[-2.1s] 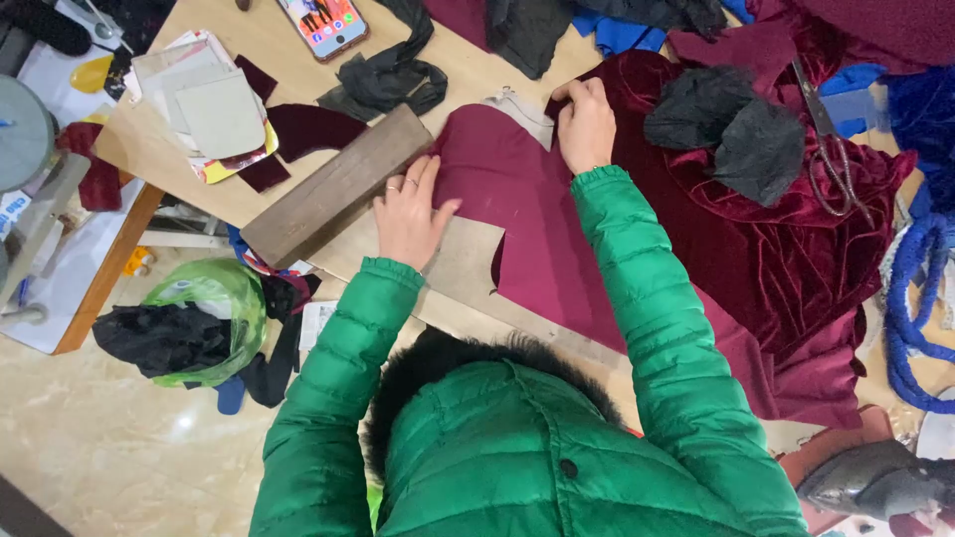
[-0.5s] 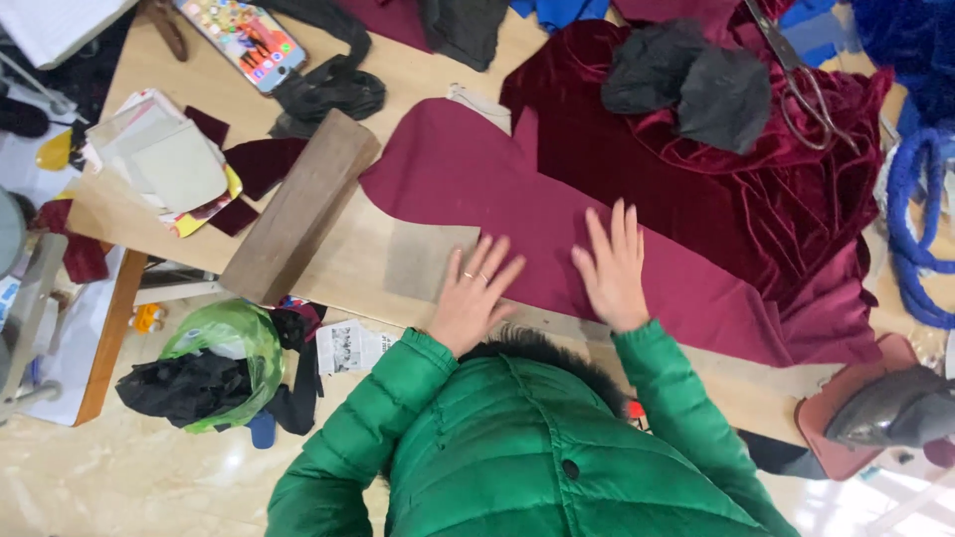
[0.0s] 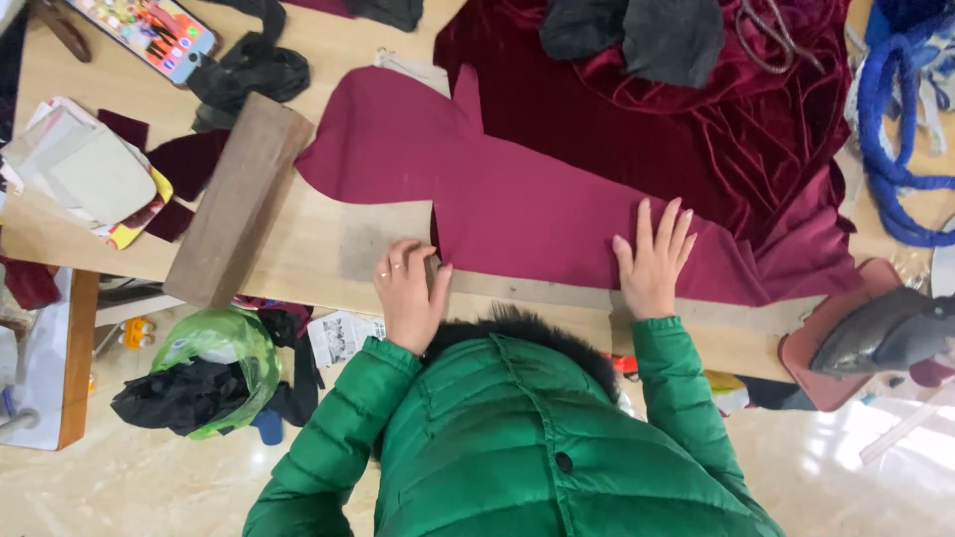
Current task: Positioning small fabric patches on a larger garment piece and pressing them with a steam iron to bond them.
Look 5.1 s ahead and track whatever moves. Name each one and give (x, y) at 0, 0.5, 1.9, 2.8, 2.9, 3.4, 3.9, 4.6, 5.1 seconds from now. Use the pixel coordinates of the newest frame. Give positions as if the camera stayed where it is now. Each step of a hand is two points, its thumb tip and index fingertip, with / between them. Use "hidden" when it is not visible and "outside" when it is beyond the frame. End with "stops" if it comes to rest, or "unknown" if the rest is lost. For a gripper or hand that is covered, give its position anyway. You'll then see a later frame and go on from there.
black fabric patch: (673, 39) (673, 39) (673, 39) (673, 39) (673, 39) (673, 39) (673, 39) (671, 24) (639, 94)
left hand: (450, 269)/(434, 251) (456, 262)/(439, 261) (454, 260)/(437, 235) (599, 273)/(614, 228) (603, 271)/(618, 225) (606, 273)/(619, 225) (600, 267)/(605, 214) (460, 234)/(424, 192) (473, 229)/(453, 186)
right hand: (615, 237)/(643, 203) (687, 267)/(714, 244) (668, 296)/(671, 286) (755, 309)/(750, 307) (752, 300)/(742, 298) (765, 283)/(772, 296) (744, 263)/(791, 249) (601, 77)/(656, 31) (680, 84)/(662, 56)

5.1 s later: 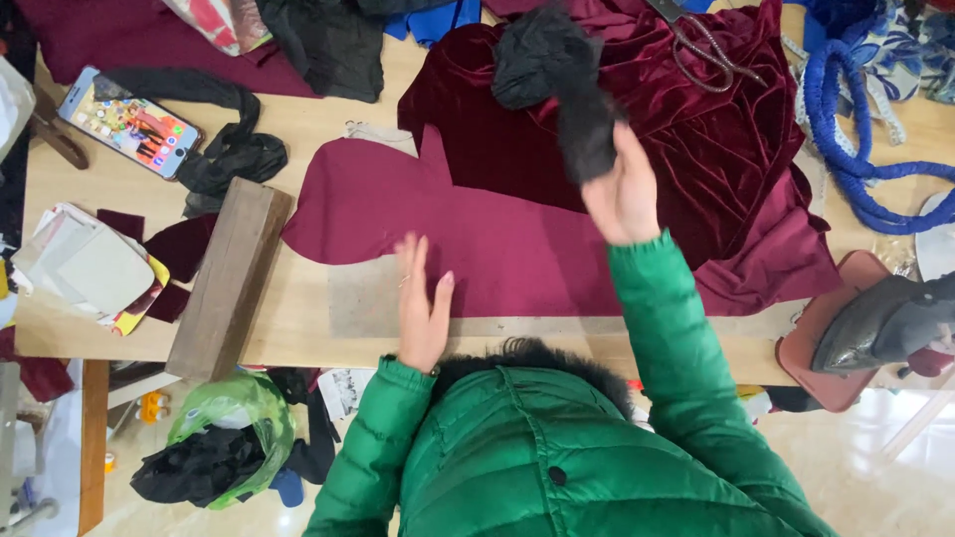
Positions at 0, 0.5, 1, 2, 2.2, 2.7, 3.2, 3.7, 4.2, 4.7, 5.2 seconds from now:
black fabric patch: (588, 131) (509, 242) (513, 232) (477, 262) (471, 263) (478, 266) (496, 276) (480, 255) stops
left hand: (448, 276)/(425, 238) (458, 242)/(464, 236) (431, 230)/(439, 215) (438, 268)/(411, 235) (429, 267)/(408, 239) (458, 272)/(454, 219) (471, 300)/(474, 257) (440, 244)/(426, 215) (445, 241)/(425, 213) (451, 238)/(430, 208) (507, 275)/(496, 230)
right hand: (619, 121)/(598, 98) (562, 221)/(539, 213) (576, 211)/(559, 204) (540, 285)/(538, 255) (531, 266)/(534, 251) (508, 255)/(521, 192) (523, 240)/(524, 243) (527, 230)/(532, 219) (523, 283)/(539, 242) (529, 287)/(541, 255) (543, 216)/(548, 221)

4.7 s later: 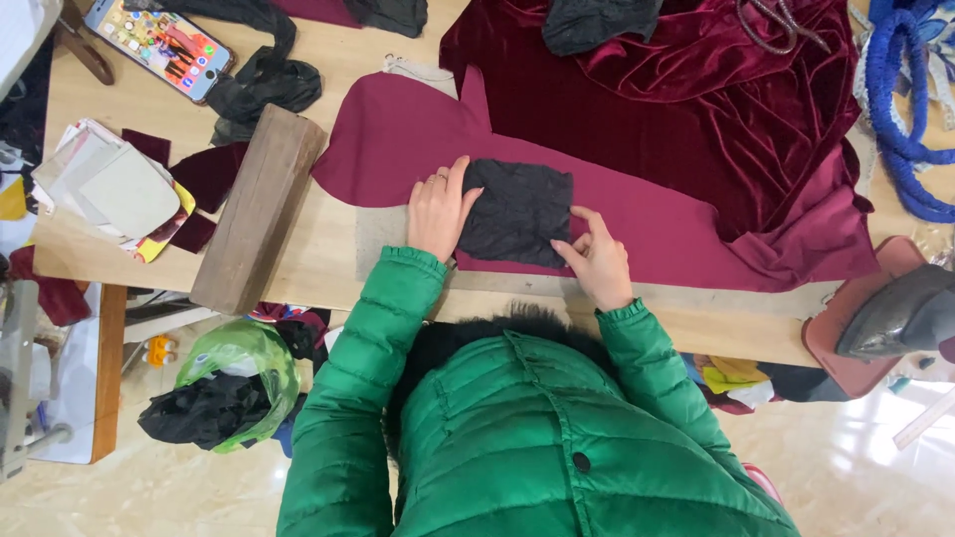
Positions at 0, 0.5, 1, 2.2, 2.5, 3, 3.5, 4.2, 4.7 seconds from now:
black fabric patch: (600, 21) (600, 21) (600, 21) (600, 21) (600, 21) (600, 21) (600, 21) (684, 224) (680, 240)
left hand: (483, 188)/(465, 155) (538, 230)/(532, 181) (544, 242)/(542, 188) (504, 215)/(485, 166) (505, 216)/(484, 165) (506, 218)/(481, 165) (548, 218)/(515, 163) (692, 252)/(675, 139) (638, 229)/(645, 218)
right hand: (558, 245)/(573, 213) (579, 173)/(583, 179) (570, 167)/(576, 172) (542, 217)/(572, 168) (595, 231)/(627, 190) (722, 221)/(751, 188) (647, 58)/(654, 21) (698, 189)/(704, 210) (705, 210)/(702, 227)

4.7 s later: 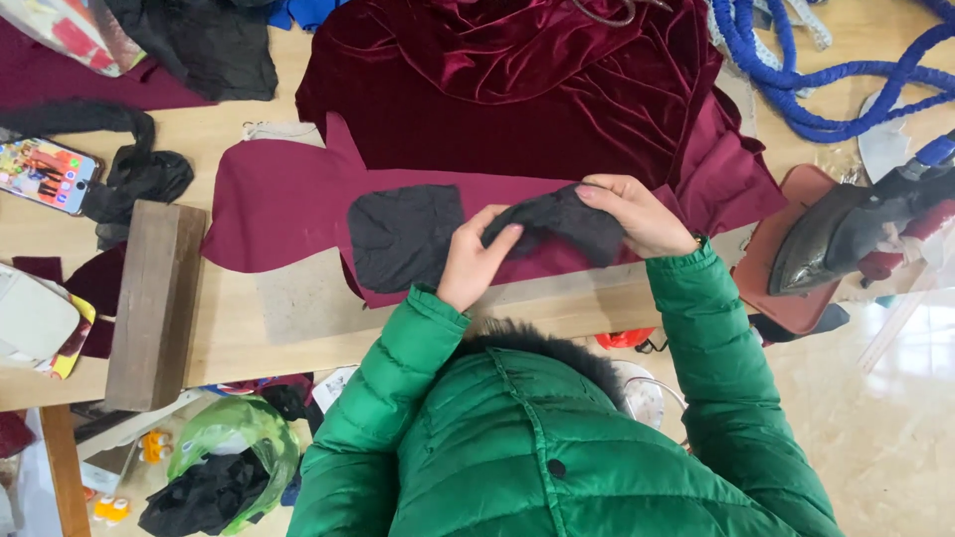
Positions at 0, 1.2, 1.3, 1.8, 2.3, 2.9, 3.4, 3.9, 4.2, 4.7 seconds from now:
black fabric patch: (560, 225) (561, 250) (552, 245) (517, 192) (517, 227) stops
left hand: (518, 225)/(521, 213) (542, 233)/(544, 218) (528, 224)/(527, 214) (489, 236)/(495, 224) (512, 279)/(500, 252) (504, 300)/(489, 257) (495, 318)/(489, 276) (482, 312)/(476, 277) (458, 309)/(454, 290) (370, 296)/(348, 266)
right hand: (577, 191)/(579, 207) (581, 201)/(578, 232) (586, 198)/(584, 224) (565, 232)/(554, 220) (565, 262)/(554, 251) (588, 220)/(582, 199) (494, 271)/(490, 226) (490, 281)/(484, 230) (493, 274)/(491, 223) (423, 307)/(416, 255)

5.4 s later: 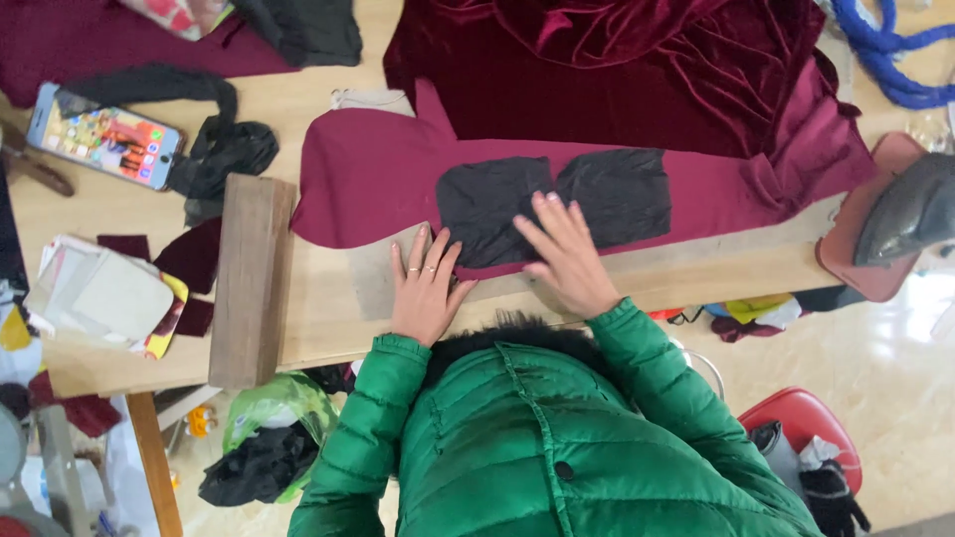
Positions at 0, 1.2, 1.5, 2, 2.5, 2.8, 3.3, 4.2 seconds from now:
left hand: (477, 281)/(460, 243) (551, 270)/(534, 218) (580, 256)/(571, 205) (624, 220)/(628, 175) (627, 237)/(628, 176) (626, 242)/(627, 179) (621, 241)/(625, 187) (533, 195)/(523, 153)
right hand: (519, 268)/(515, 219) (688, 219)/(723, 174) (752, 221)/(790, 186) (661, 225)/(669, 224) (665, 236)/(675, 241) (683, 216)/(695, 197) (599, 221)/(613, 173) (613, 227)/(631, 181)

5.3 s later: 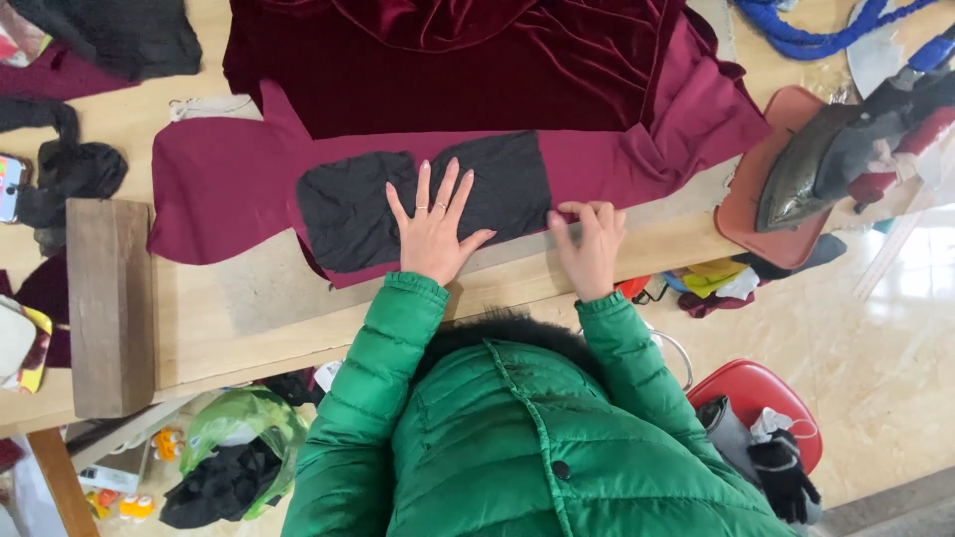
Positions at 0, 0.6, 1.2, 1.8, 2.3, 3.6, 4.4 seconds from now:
left hand: (492, 232)/(472, 172) (490, 232)/(469, 170) (483, 227)/(468, 171) (462, 201)/(431, 145) (509, 189)/(505, 150) unknown
right hand: (550, 218)/(561, 209) (555, 216)/(567, 208) (449, 223)/(465, 161) (485, 196)/(505, 149) (496, 209)/(512, 162) (561, 216)/(576, 203) (563, 227)/(569, 214)

